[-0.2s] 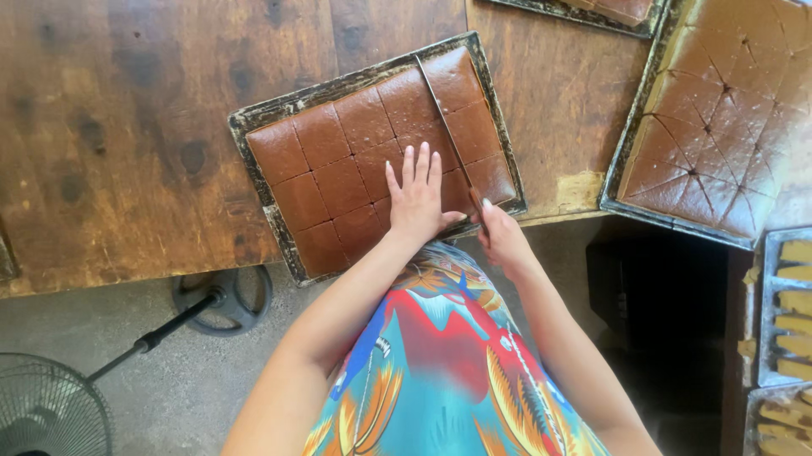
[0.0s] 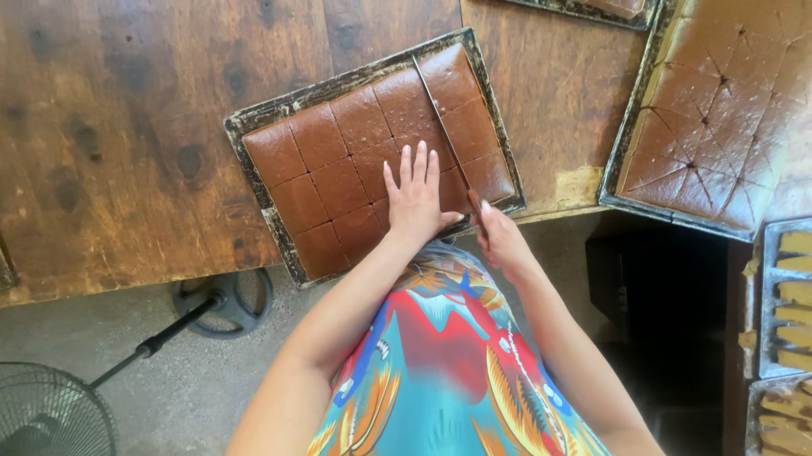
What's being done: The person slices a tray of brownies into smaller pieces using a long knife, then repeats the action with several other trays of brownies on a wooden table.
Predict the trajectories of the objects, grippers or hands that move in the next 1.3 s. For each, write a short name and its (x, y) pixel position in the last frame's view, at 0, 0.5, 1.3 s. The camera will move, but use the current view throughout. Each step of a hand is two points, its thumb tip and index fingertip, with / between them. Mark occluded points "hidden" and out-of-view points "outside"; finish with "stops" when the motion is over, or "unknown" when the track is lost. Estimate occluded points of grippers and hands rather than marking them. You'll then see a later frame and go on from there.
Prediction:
long knife with wooden handle: (450, 143) (450, 144) (508, 299)
right hand: (487, 204)/(474, 223) (486, 202)/(474, 223) (545, 350)/(530, 365)

